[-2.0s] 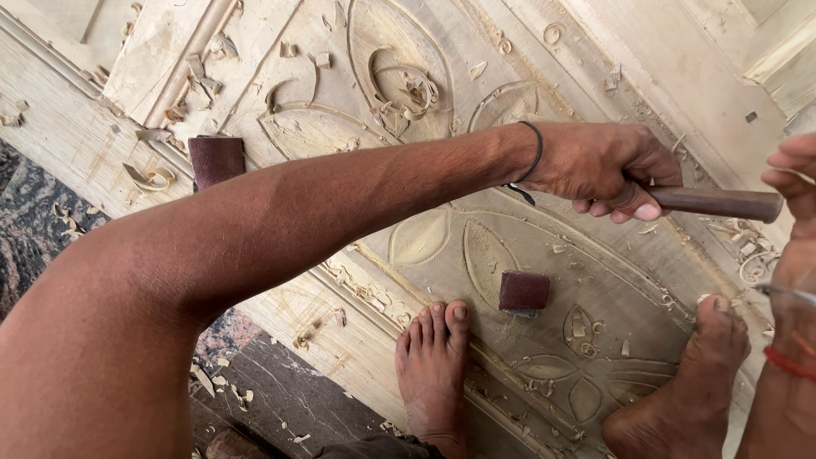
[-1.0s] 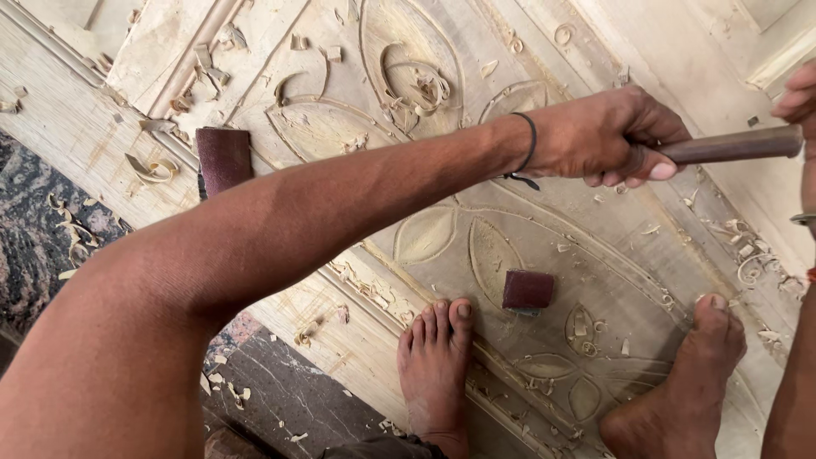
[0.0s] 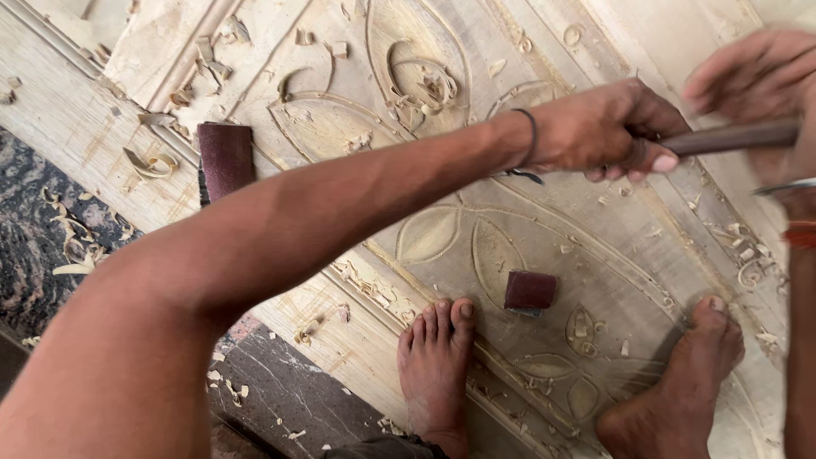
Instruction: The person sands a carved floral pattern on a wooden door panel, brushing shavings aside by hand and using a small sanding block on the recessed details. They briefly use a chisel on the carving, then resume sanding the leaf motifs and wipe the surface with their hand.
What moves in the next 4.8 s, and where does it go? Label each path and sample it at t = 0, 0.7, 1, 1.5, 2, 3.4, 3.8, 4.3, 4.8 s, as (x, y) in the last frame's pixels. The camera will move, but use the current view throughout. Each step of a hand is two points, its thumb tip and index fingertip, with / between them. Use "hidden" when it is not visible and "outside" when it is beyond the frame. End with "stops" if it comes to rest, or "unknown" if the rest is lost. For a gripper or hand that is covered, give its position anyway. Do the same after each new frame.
chisel with dark wooden handle: (666, 147) (660, 114) (644, 85) (663, 102) (677, 127) (638, 64) (637, 64) (619, 56) (610, 45)
left hand: (682, 166)/(681, 168) (674, 134)/(684, 122) (661, 106)/(671, 93) (695, 120)/(717, 99) (695, 147)/(701, 137) (662, 77)/(678, 61) (659, 78)/(674, 55) (639, 64)/(654, 35) (634, 53)/(649, 29)
right hand: (800, 62)/(730, 77) (712, 305)/(709, 305) (698, 310)/(715, 295) (700, 312)/(703, 308) (747, 5)/(708, 16) (755, 198)/(739, 194) (722, 292)/(713, 298) (724, 292)/(710, 299) (719, 302)/(698, 321)

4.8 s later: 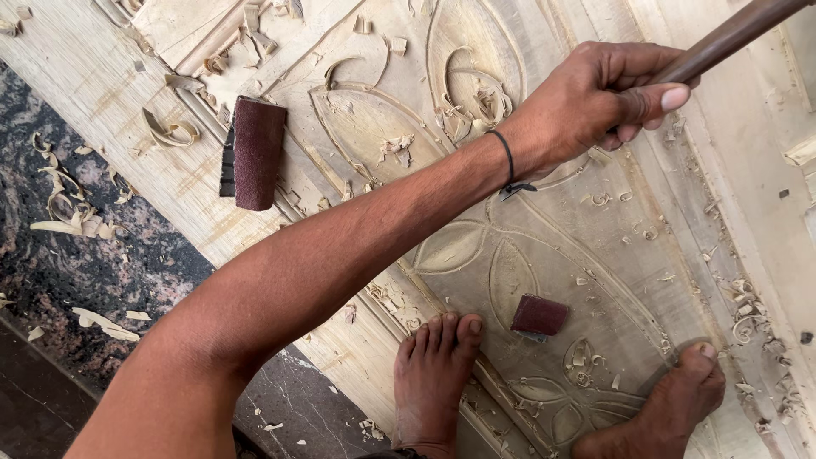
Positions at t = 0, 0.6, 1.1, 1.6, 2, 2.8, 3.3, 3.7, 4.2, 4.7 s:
chisel with dark wooden handle: (657, 87) (662, 87) (635, 73) (613, 66) (583, 60) (584, 65) (576, 95) (590, 89) (589, 97) (586, 147)
left hand: (683, 101)/(695, 78) (677, 103)/(688, 70) (657, 85)/(669, 54) (636, 76)/(649, 35) (609, 64)/(621, 18) (605, 75)/(616, 28) (587, 107)/(605, 53) (608, 106)/(626, 41) (607, 119)/(624, 59) (603, 185)/(632, 131)
right hand: (702, 345)/(675, 358) (701, 349)/(669, 364) (705, 346)/(671, 357) (705, 347)/(672, 355) (699, 355)/(665, 361) (708, 350)/(670, 349) (715, 353)/(672, 346) (703, 350)/(662, 341) (771, 230)/(692, 226) outside/(583, 28)

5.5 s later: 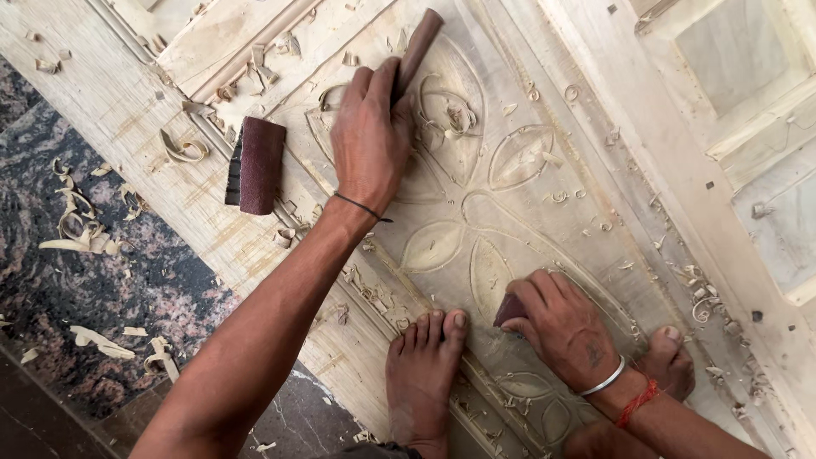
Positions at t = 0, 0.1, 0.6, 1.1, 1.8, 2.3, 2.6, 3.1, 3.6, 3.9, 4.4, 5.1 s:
chisel with dark wooden handle: (389, 108) (382, 100) (367, 99) (375, 103) (377, 102) (380, 105) (381, 105) (384, 102) stops
small folded maroon sandpaper: (514, 310) (516, 312) (516, 225) (493, 232) (497, 224) (496, 224) (502, 229) (507, 227) (507, 222) (512, 218) (497, 219) (492, 227)
left hand: (406, 94)/(390, 60) (392, 96)/(379, 56) (382, 104)/(374, 62) (385, 113)/(377, 73) (387, 111)/(377, 72) (389, 114)/(380, 73) (391, 112)/(382, 72) (392, 111)/(384, 70) (393, 109)/(385, 69) (394, 111)/(384, 72) (396, 106)/(386, 66) (397, 108)/(390, 66)
right hand: (505, 328)/(514, 294) (507, 319)/(520, 293) (504, 216)/(504, 205) (490, 235)/(491, 215) (495, 222)/(492, 206) (488, 228)/(480, 210) (500, 227)/(492, 211) (509, 227)/(495, 207) (500, 220)/(497, 206) (500, 218)/(496, 203) (498, 218)/(491, 207) (493, 215)/(487, 214)

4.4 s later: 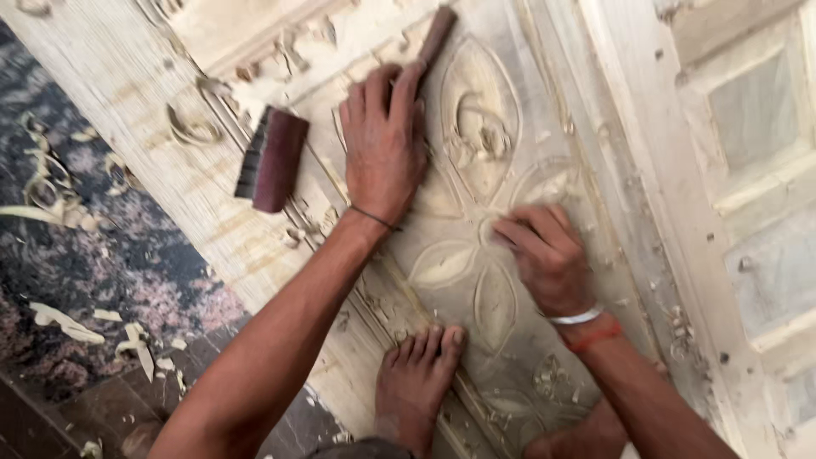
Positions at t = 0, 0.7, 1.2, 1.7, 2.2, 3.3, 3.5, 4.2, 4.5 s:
small folded maroon sandpaper: (502, 235) (496, 241) (499, 236) (501, 231) (505, 229) (519, 236) (503, 232) (530, 226) (529, 236)
right hand: (502, 233)/(497, 222) (497, 228)/(491, 227) (505, 233)/(494, 223) (496, 230)/(493, 224) (513, 224)/(500, 212) (511, 233)/(508, 218) (509, 232)/(505, 218) (514, 221)/(517, 209) (517, 224)/(520, 215)

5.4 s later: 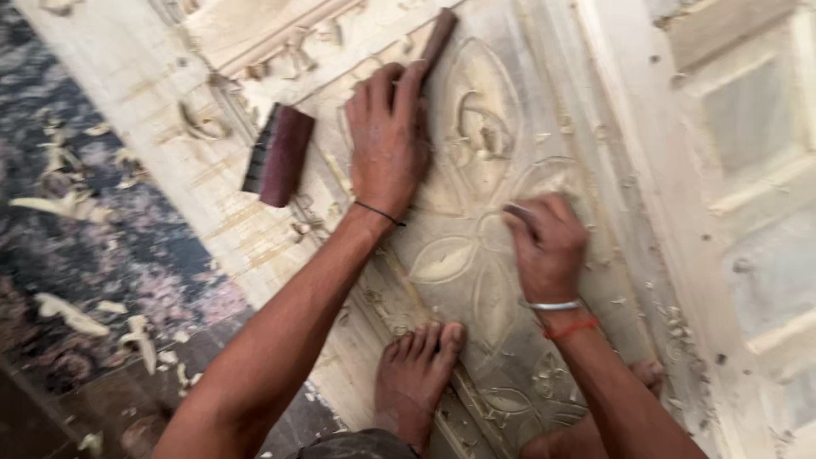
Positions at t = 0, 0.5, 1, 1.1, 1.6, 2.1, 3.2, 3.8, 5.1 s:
small folded maroon sandpaper: (522, 218) (529, 223) (507, 231) (502, 233) (495, 243) (497, 246) (513, 253) (508, 234) (509, 233)
right hand: (514, 219)/(519, 211) (512, 217)/(516, 210) (501, 227)/(497, 219) (511, 223)/(504, 216) (506, 231)/(494, 224) (501, 232)/(491, 228) (519, 243)/(511, 237) (489, 226)/(508, 234) (492, 218)/(506, 229)

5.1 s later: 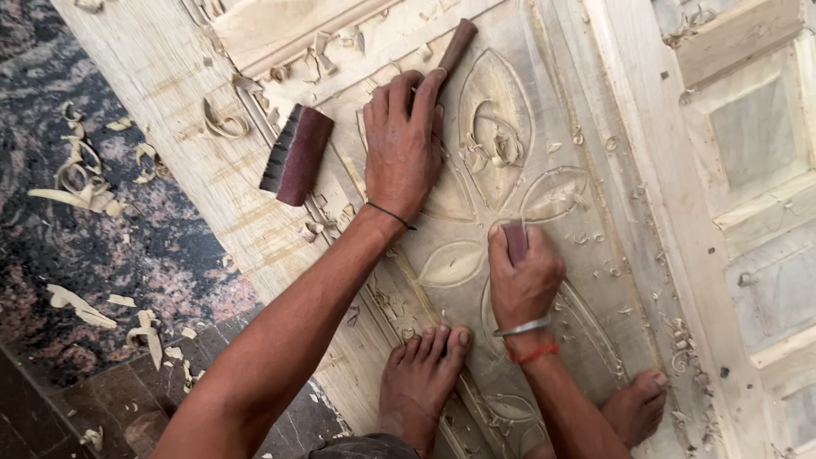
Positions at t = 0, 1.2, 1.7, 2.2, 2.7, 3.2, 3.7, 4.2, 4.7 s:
small folded maroon sandpaper: (514, 241) (541, 230) (516, 234) (538, 270) (529, 270) (540, 266) (577, 263) (585, 222) (491, 250)
left hand: (435, 111)/(435, 70) (435, 110)/(436, 68) (435, 109)/(433, 71) (433, 110)/(431, 71) (434, 106)/(432, 66) (433, 107)/(432, 67) (434, 111)/(438, 68) (542, 276)/(541, 248) (504, 248)/(497, 248)
right hand: (498, 226)/(511, 237) (522, 219)/(539, 224) (514, 234)/(516, 225) (537, 267)/(536, 259) (528, 268)/(527, 261) (520, 257)/(526, 254) (572, 257)/(577, 251) (571, 219)/(572, 221) (594, 316)/(582, 282)

